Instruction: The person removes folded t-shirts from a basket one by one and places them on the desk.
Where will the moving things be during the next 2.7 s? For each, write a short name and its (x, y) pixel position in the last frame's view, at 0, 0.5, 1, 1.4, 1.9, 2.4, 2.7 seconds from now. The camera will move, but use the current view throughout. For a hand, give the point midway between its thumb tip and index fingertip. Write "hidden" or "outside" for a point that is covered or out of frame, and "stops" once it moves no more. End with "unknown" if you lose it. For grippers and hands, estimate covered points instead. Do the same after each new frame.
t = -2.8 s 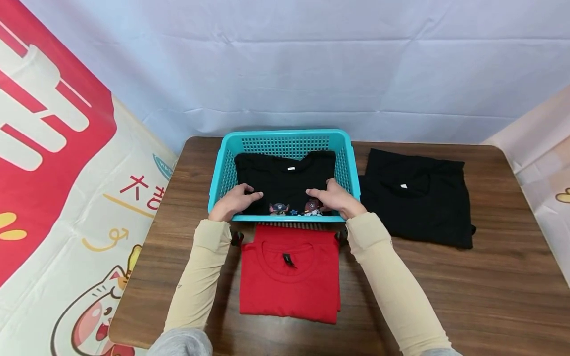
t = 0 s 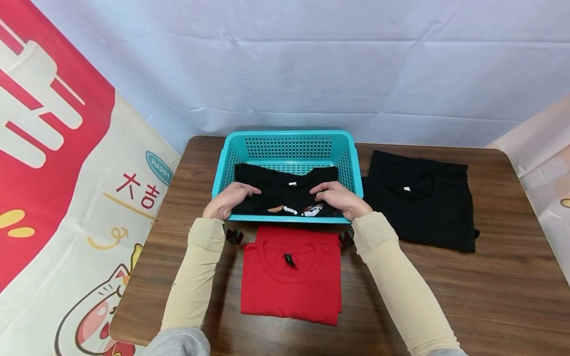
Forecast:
left hand: (262, 192) (262, 192) (261, 193) (261, 194) (260, 188) (260, 185) (260, 180)

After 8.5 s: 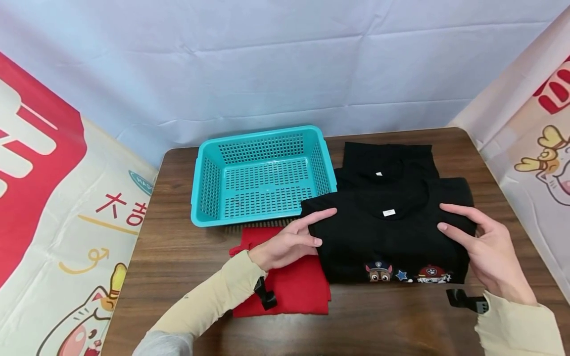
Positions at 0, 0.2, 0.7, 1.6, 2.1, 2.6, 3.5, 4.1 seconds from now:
black t-shirt with cartoon dog print: (390, 236) (394, 239) (401, 253) (405, 266) (408, 278) stops
left hand: (334, 226) (338, 229) (348, 242) (357, 250) (361, 257) (361, 254) (357, 249) (357, 249)
right hand: (446, 215) (452, 220) (460, 236) (460, 250) (458, 255) (456, 255) unknown

